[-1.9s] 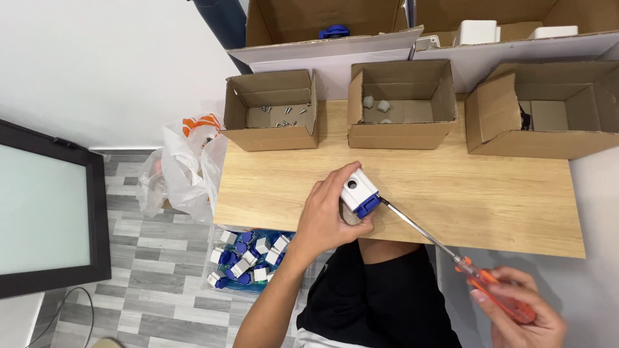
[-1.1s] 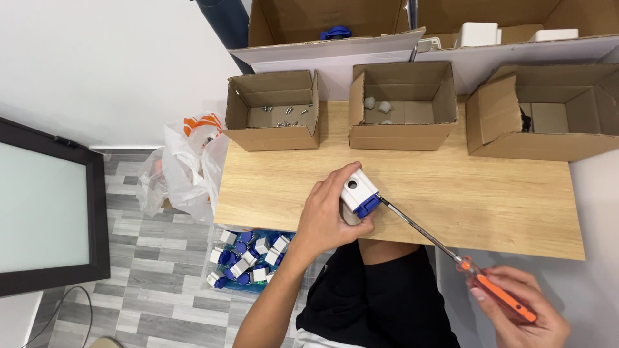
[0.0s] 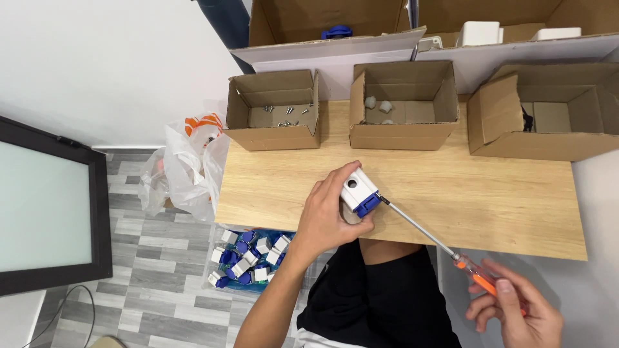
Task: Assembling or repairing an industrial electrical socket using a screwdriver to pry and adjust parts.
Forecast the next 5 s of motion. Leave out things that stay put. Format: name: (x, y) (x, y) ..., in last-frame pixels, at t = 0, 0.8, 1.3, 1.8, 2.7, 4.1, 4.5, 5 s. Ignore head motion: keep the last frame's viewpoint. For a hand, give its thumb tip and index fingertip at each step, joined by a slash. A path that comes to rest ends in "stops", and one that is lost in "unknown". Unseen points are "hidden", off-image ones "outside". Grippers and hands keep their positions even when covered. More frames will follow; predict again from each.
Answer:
orange-handled screwdriver: (457, 258) (457, 261) (477, 262) (432, 255) (424, 264) (462, 260) (469, 264) (461, 268)
white and blue industrial socket: (360, 192) (360, 193) (357, 192) (352, 193) (352, 193) (358, 197) (355, 205) (352, 208)
small metal screw: hidden (380, 196) (395, 191) (356, 191) hidden hidden hidden hidden
left hand: (369, 216)/(359, 165) (370, 216)/(359, 165) (357, 205)/(346, 160) (345, 206)/(365, 183) (341, 209)/(343, 203) (363, 226)/(374, 183) (372, 207)/(373, 187) (369, 245)/(379, 192)
right hand: (501, 281)/(490, 263) (493, 282)/(483, 272) (515, 296)/(516, 276) (467, 284)/(462, 267) (454, 294)/(456, 279) (494, 293)/(493, 277) (505, 295)/(506, 279) (503, 298)/(501, 282)

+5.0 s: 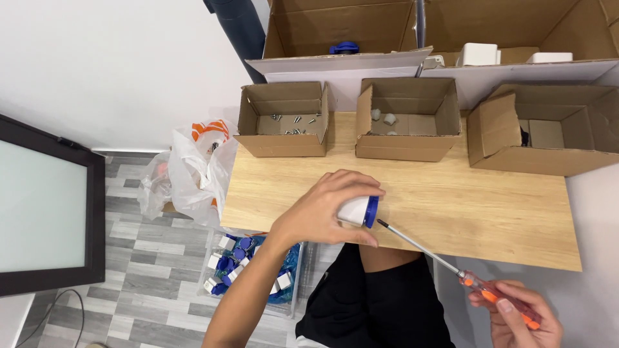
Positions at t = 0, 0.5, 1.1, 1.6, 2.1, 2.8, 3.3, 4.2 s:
orange-handled screwdriver: (460, 275) (453, 272) (457, 269) (457, 261) (459, 253) (466, 257) (466, 265) (461, 259)
left hand: (374, 247)/(384, 197) (378, 236)/(381, 204) stops
right hand: (500, 304)/(498, 288) (494, 301)/(493, 282) (509, 278)/(483, 279) (494, 281)/(488, 263) (490, 282)/(493, 266) (497, 286)/(506, 270) (515, 273)/(495, 263) (502, 275)/(501, 263)

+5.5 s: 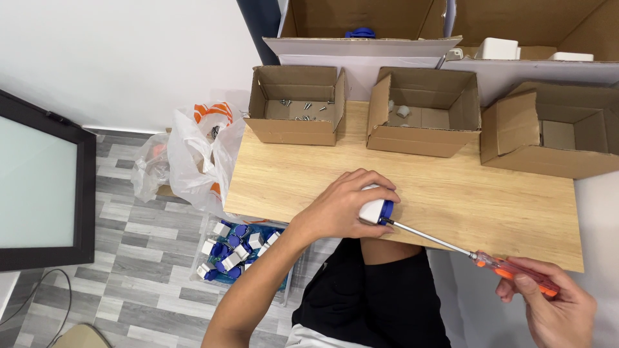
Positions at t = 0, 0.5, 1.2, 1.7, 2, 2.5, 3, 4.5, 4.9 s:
orange-handled screwdriver: (473, 255) (473, 256) (470, 270) (470, 255) (466, 255) (469, 248) (469, 248) (466, 250) (468, 245)
right hand: (519, 274)/(513, 260) (519, 274)/(512, 261) (507, 292)/(511, 277) (522, 254)/(495, 268) (515, 251)/(519, 311) (517, 239)/(528, 287) (510, 274)/(515, 252) (508, 264)/(499, 256) (503, 271)/(509, 274)

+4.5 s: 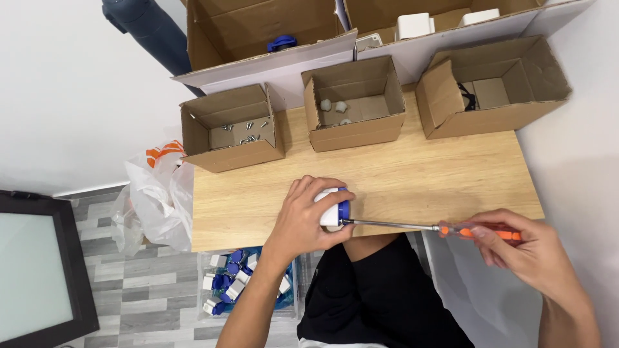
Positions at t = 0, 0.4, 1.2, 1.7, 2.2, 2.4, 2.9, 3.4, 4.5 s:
orange-handled screwdriver: (436, 228) (437, 223) (438, 228) (437, 230) (436, 230) (438, 235) (439, 237) stops
right hand: (477, 233)/(468, 227) (475, 240)/(479, 243) (477, 247)/(479, 235) (475, 245)/(472, 226) (487, 237)/(471, 216) (481, 241)/(469, 233) (479, 261)/(474, 228) (482, 262)/(477, 245) (483, 256)/(471, 228)

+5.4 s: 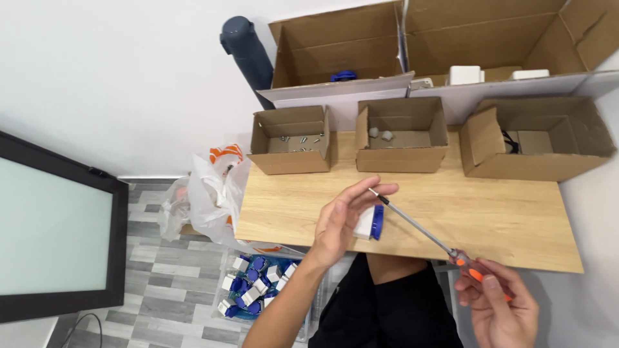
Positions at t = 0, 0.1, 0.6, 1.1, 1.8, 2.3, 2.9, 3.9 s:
orange-handled screwdriver: (449, 251) (440, 247) (422, 249) (443, 250) (464, 254) (470, 263) (454, 275) (461, 276)
small metal screw: (372, 191) (367, 186) (349, 191) (303, 160) hidden hidden hidden hidden
left hand: (341, 200)/(377, 179) (342, 193)/(375, 175) (346, 190)/(359, 190) (307, 160)/(306, 153) (362, 255)/(366, 206) (362, 208)/(365, 204) (383, 249)/(382, 207) (383, 241)/(381, 209)
right hand: (488, 280)/(481, 262) (477, 275)/(471, 258) (453, 277)/(453, 259) (474, 277)/(469, 259) (500, 284)/(492, 266) (506, 296)/(506, 277) (490, 302)/(492, 283) (502, 298)/(497, 280)

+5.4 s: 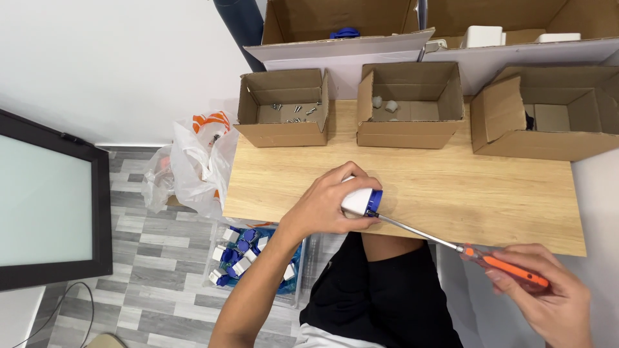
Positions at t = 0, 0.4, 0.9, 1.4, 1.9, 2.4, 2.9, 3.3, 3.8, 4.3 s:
right hand: (492, 275)/(496, 256) (512, 261)/(490, 246) (491, 277)/(501, 277) (503, 266)/(495, 250) (494, 279)/(511, 255) (498, 273)/(502, 255) (508, 260)/(490, 251) (504, 274)/(512, 261) (509, 264)/(495, 256) (495, 284)/(507, 259)

